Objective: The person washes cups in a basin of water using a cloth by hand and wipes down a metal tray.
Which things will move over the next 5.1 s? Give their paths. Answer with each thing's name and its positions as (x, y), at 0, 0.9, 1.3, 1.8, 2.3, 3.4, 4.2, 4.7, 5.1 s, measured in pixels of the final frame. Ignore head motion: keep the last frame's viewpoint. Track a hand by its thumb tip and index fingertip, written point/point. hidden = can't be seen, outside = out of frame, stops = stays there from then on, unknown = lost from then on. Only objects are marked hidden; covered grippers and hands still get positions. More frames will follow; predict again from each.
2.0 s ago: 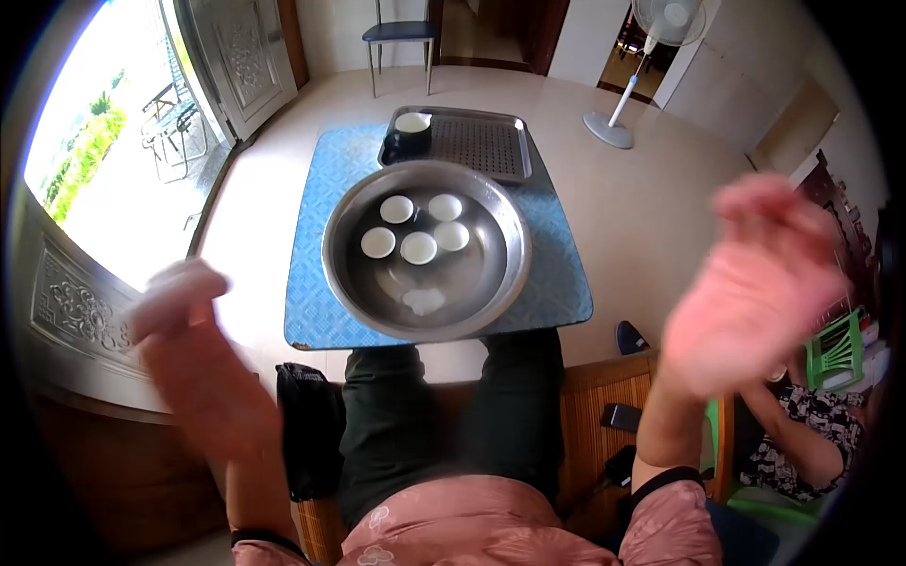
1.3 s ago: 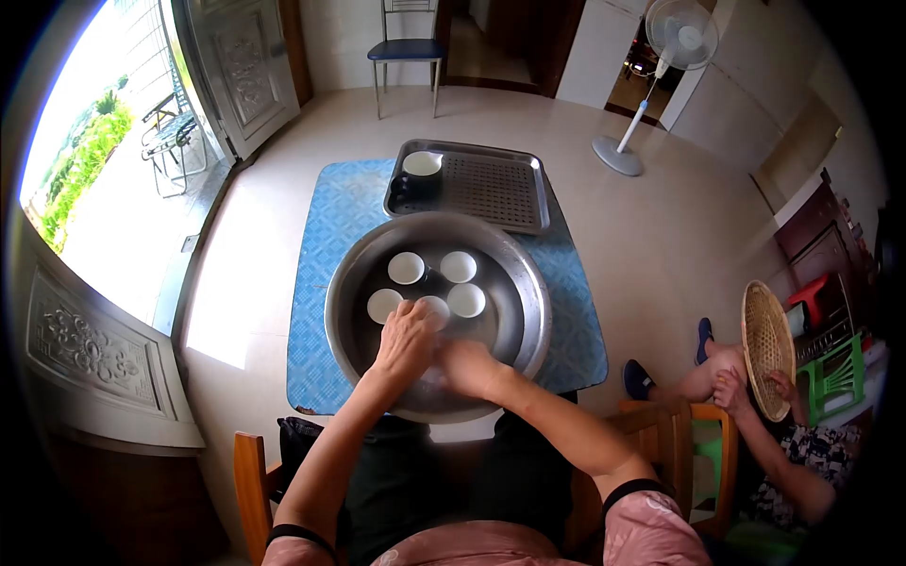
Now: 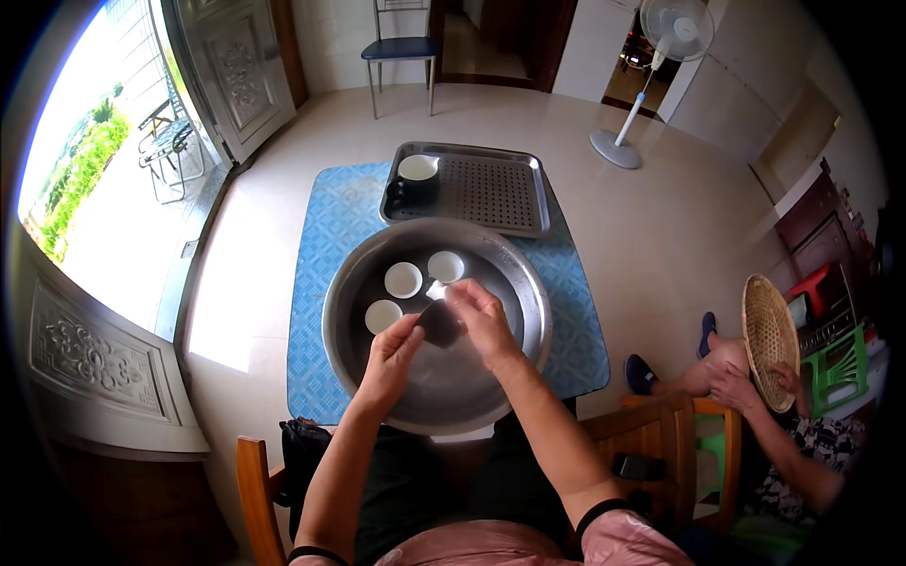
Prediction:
small white cloth: (437, 290) (440, 336) (446, 322) (453, 304) (444, 313) (439, 313) hidden hidden (442, 311)
black teacup with white interior: (439, 324) (423, 304) (409, 335) (417, 325) (443, 321) (444, 333) (448, 314) (449, 315) (451, 330)
left hand: (422, 330)/(431, 321) (413, 324)/(413, 314) (391, 311)/(397, 310) (393, 317)/(410, 308) (414, 291)/(433, 312) (423, 291)/(441, 315) (426, 292)/(432, 328) (424, 294)/(431, 313) (430, 304)/(441, 335)
right hand: (448, 290)/(448, 296) (455, 317)/(435, 326) (456, 351)/(451, 342) (458, 309)/(456, 295) (445, 314)/(444, 297) (445, 319)/(462, 279) (447, 317)/(468, 284) stops

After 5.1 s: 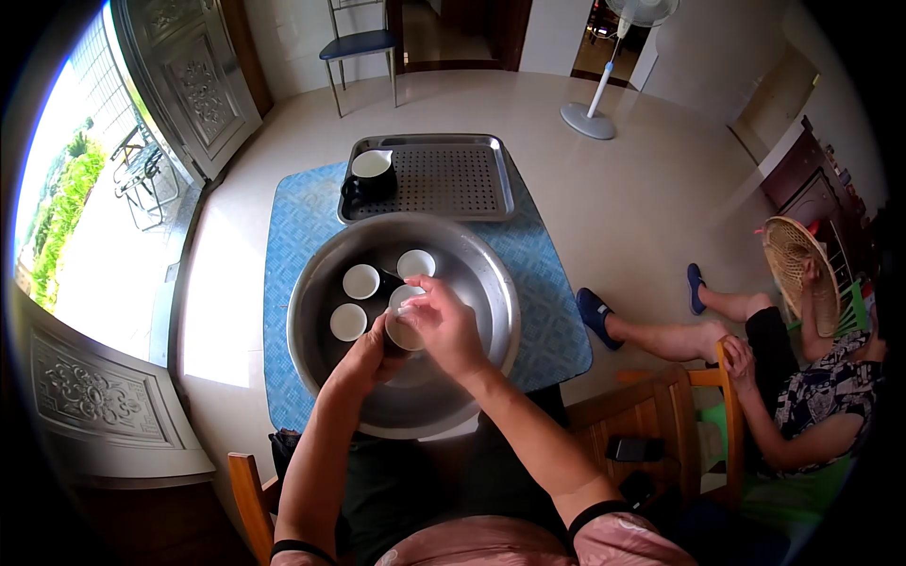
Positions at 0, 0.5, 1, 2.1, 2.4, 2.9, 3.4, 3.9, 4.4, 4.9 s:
black teacup with white interior: (402, 333) (406, 325) (404, 345) (386, 325) (390, 322) (372, 310) (348, 316) (388, 326) (389, 327) hidden
left hand: (386, 305)/(402, 336) (380, 302)/(398, 325) (408, 329)/(389, 334) (366, 295)/(390, 314) (371, 303)/(379, 307) (334, 294)/(359, 297) (320, 299)/(352, 304) (364, 297)/(386, 318) (382, 307)/(379, 317) (410, 338)/(382, 342)
right hand: (407, 314)/(412, 282) (408, 313)/(408, 303) (436, 328)/(433, 329) (395, 334)/(388, 329) (392, 332)/(383, 322) (403, 316)/(394, 308) (414, 348)/(419, 338) (409, 315)/(413, 304) (403, 329)/(401, 324) (416, 324)/(417, 314)

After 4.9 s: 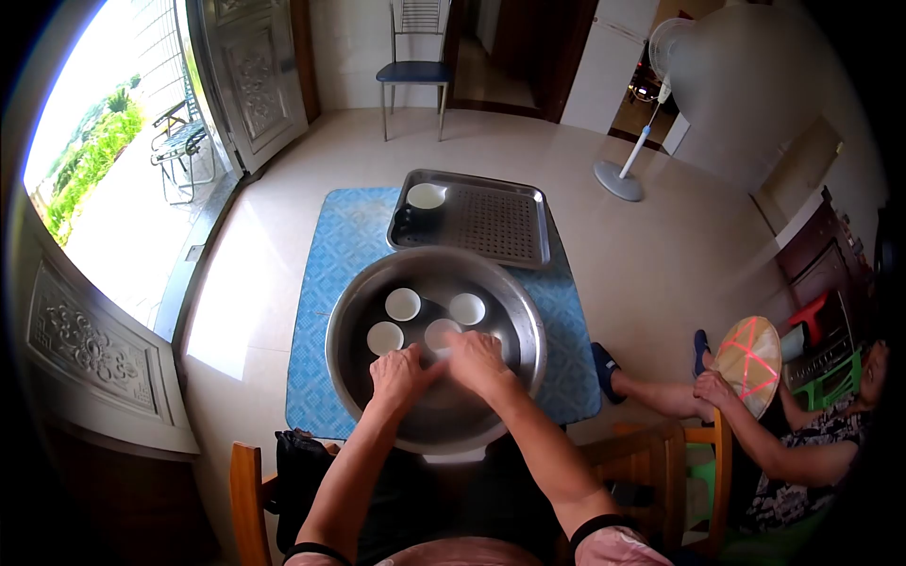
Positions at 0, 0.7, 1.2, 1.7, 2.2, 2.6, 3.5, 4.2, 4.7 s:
black teacup with white interior: (442, 335) (449, 337) (437, 321) (423, 322) (420, 333) (403, 329) (421, 346) (427, 333) (409, 319)
left hand: (445, 363)/(416, 363) (436, 370)/(410, 370) (423, 353)/(421, 333) (440, 342)/(421, 312) (398, 315)/(416, 317) (381, 312)/(401, 318) (402, 315)/(419, 329) (421, 324)/(418, 312) (409, 311)/(404, 304)
right hand: (451, 351)/(453, 343) (464, 338)/(477, 322) (456, 334)/(456, 333) (439, 332)/(434, 335) (441, 341)/(439, 336) (443, 357)/(446, 342) (429, 328)/(426, 308) (430, 328)/(423, 337) (429, 329)/(421, 336)

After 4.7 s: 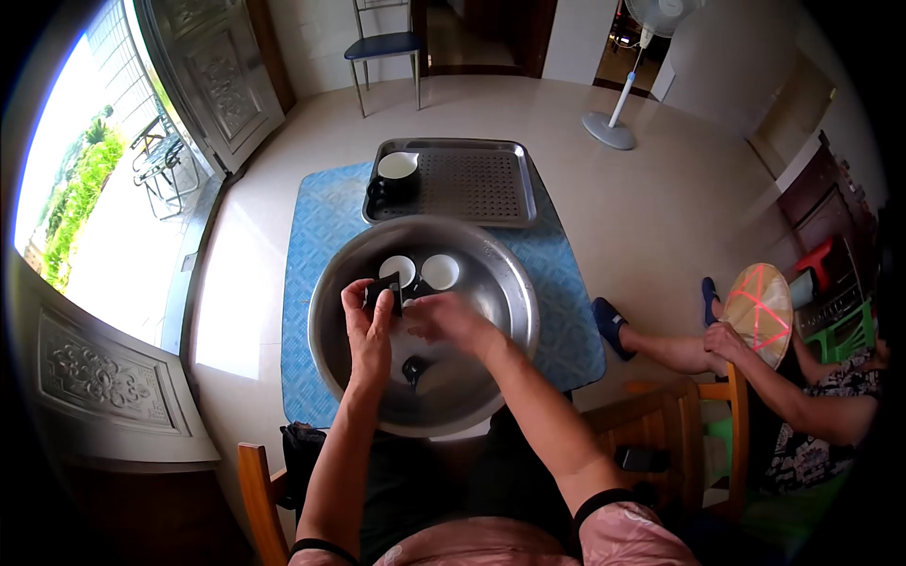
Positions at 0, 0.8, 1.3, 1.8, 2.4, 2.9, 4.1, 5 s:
small white cloth: hidden hidden (407, 282) (404, 293) hidden hidden hidden (457, 294)
black teacup with white interior: (385, 297) (388, 298) (394, 308) (395, 315) (409, 330) hidden hidden hidden
black teacup with white interior: (440, 272) (440, 272) (440, 272) (440, 272) (446, 278) (437, 297) (436, 293) (382, 302)
left hand: (381, 289)/(377, 282) (387, 296)/(355, 274) (413, 314)/(360, 268) (413, 319)/(363, 272) (418, 337)/(406, 316) (417, 346)/(408, 326) (419, 333)/(408, 315) (361, 290)/(389, 289)
right hand: (408, 305)/(401, 312) (435, 308)/(439, 300) (413, 291)/(408, 281) (406, 310)/(402, 303) (446, 294)/(442, 291) (451, 299)/(443, 290) (458, 288)/(455, 277) (455, 287)/(462, 268)

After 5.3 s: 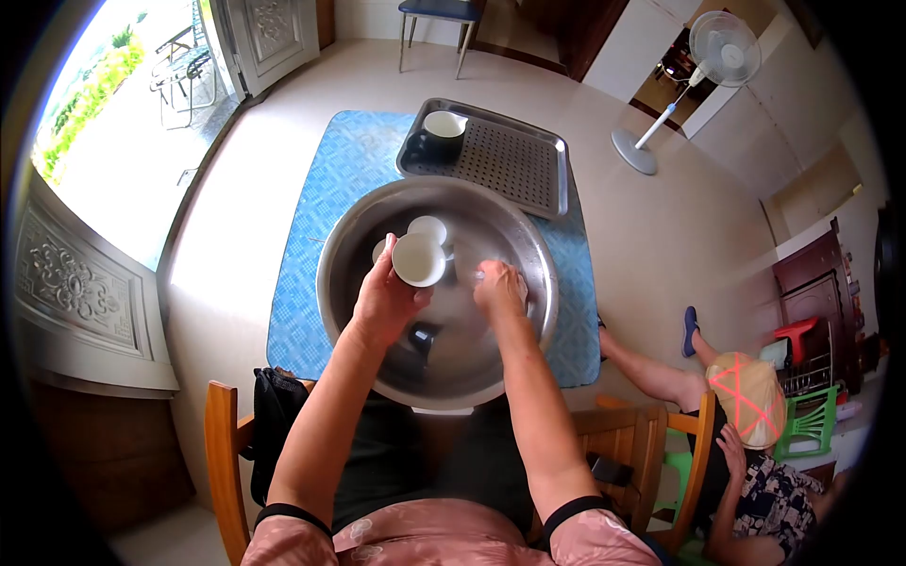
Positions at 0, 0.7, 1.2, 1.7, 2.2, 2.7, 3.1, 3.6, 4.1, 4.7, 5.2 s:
small white cloth: (483, 277) (431, 253) (446, 254) (459, 255) (465, 261) (470, 265) (474, 269) (451, 252) (444, 263) (472, 257) (461, 250)
black teacup with white interior: (418, 260) (437, 274) (413, 254) (415, 264) (431, 268) (430, 273) (429, 266) (435, 271) (433, 288) (435, 296) (436, 304)
left hand: (386, 238)/(416, 248) (419, 246)/(443, 263) (389, 237)/(409, 249) (386, 239)/(411, 251) (414, 239)/(434, 259) (425, 250)/(431, 246) (444, 281)/(419, 241) (448, 283)/(431, 254) (434, 303)/(429, 274) (454, 313)/(440, 276) (442, 261)/(436, 243)
right hand: (480, 280)/(483, 269) (444, 260)/(440, 239) (439, 290)/(437, 283) (462, 257)/(460, 247) (434, 279)/(430, 270) (442, 276)/(435, 268) (482, 270)/(481, 270) (462, 254)/(459, 245) (452, 265)/(455, 259) (485, 245)/(482, 236) (477, 237)/(464, 230)

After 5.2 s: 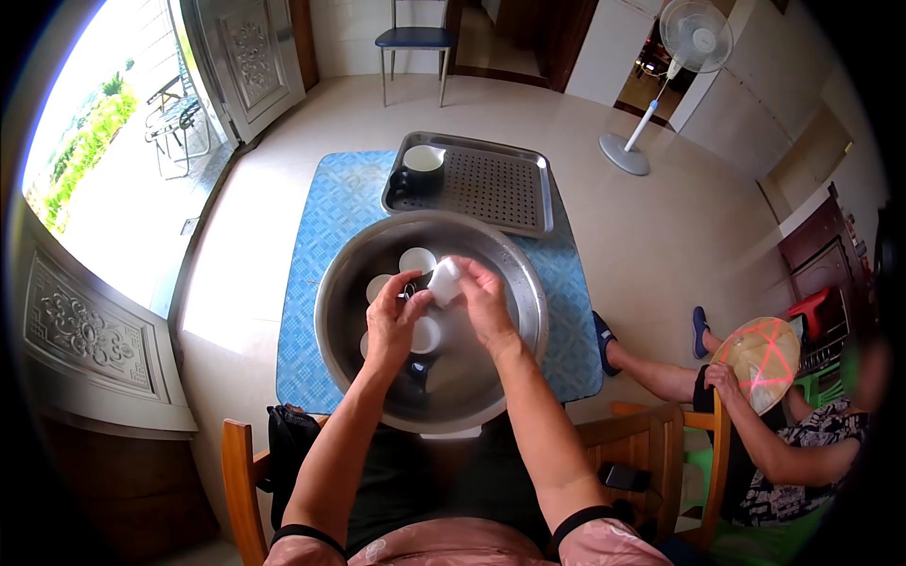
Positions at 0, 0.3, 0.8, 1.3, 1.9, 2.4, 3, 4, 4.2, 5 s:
small white cloth: (444, 280) (456, 289) (449, 270) (423, 275) (416, 282) hidden hidden hidden hidden (409, 288)
black teacup with white interior: (416, 289) (405, 290) (407, 299) (423, 303) (422, 306) (428, 294) (421, 292) (436, 293) (430, 288) (392, 297)
left hand: (426, 293)/(419, 276) (375, 279)/(398, 275) (382, 275)/(414, 294) (403, 281)/(424, 296) (400, 281)/(421, 293) (423, 296)/(416, 279) (425, 295)/(415, 276) (454, 325)/(431, 280) (447, 311)/(424, 268) (388, 294)/(401, 288)
right hand: (458, 266)/(446, 261) (462, 288)/(461, 277) (461, 268)/(461, 258) (433, 285)/(426, 268) (429, 289)/(423, 267) (431, 292)/(426, 288) (436, 284)/(428, 277) (449, 277)/(440, 273) (448, 279)/(445, 269) (424, 302)/(415, 289)

